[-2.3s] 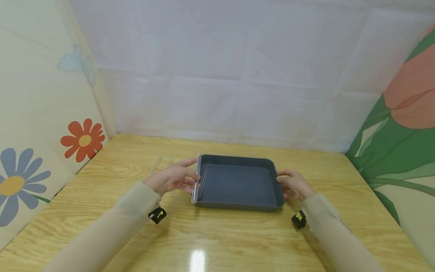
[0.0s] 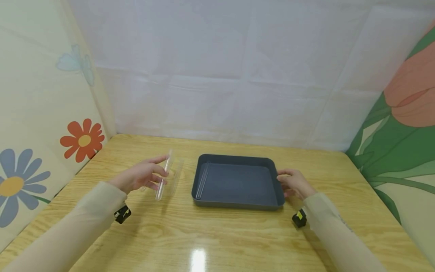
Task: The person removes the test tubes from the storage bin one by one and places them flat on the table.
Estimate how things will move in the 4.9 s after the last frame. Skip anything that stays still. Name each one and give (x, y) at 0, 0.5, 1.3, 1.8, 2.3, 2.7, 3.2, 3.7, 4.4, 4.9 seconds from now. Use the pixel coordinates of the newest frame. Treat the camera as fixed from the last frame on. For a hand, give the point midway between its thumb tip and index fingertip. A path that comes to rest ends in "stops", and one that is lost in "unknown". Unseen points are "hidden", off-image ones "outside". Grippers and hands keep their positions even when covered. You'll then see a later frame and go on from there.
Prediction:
clear test tube: (164, 176) (159, 175) (147, 175) (140, 173) (138, 172) (138, 171) stops
left hand: (160, 163) (156, 164) (145, 163) (137, 162) (135, 162) (135, 162) (137, 161) (136, 164) stops

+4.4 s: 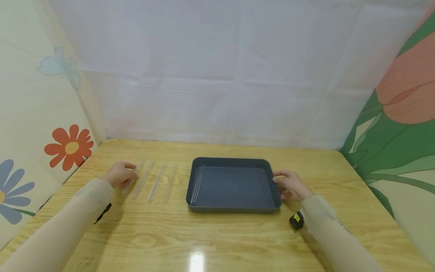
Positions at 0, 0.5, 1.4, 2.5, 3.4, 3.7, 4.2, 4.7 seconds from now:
left hand: (128, 172) (125, 171) (116, 171) (138, 174) (165, 175) (171, 174) (181, 171) (189, 172)

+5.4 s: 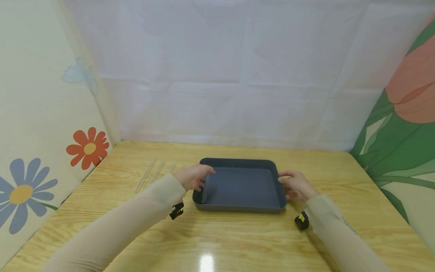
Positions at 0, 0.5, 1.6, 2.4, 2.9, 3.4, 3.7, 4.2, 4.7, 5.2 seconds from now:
clear test tube: (206, 185) (210, 186) hidden (215, 179) (209, 178) (202, 180) (197, 182) (189, 183) (177, 185) (163, 188)

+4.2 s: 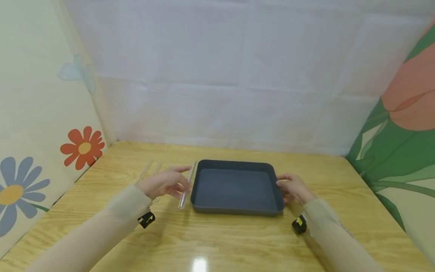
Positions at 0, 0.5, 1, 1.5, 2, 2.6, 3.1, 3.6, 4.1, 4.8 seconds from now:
clear test tube: (188, 185) (175, 188) (161, 190) (147, 188) (140, 188) (134, 184) (126, 182) (122, 180) (123, 179) (126, 179)
left hand: (183, 178) (171, 179) (158, 180) (145, 179) (137, 179) (130, 175) (122, 174) (118, 172) (120, 171) (123, 171)

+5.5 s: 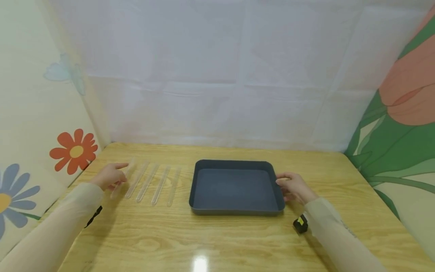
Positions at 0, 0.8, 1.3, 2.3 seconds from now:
left hand: (119, 171) (121, 173) (119, 172) (109, 168)

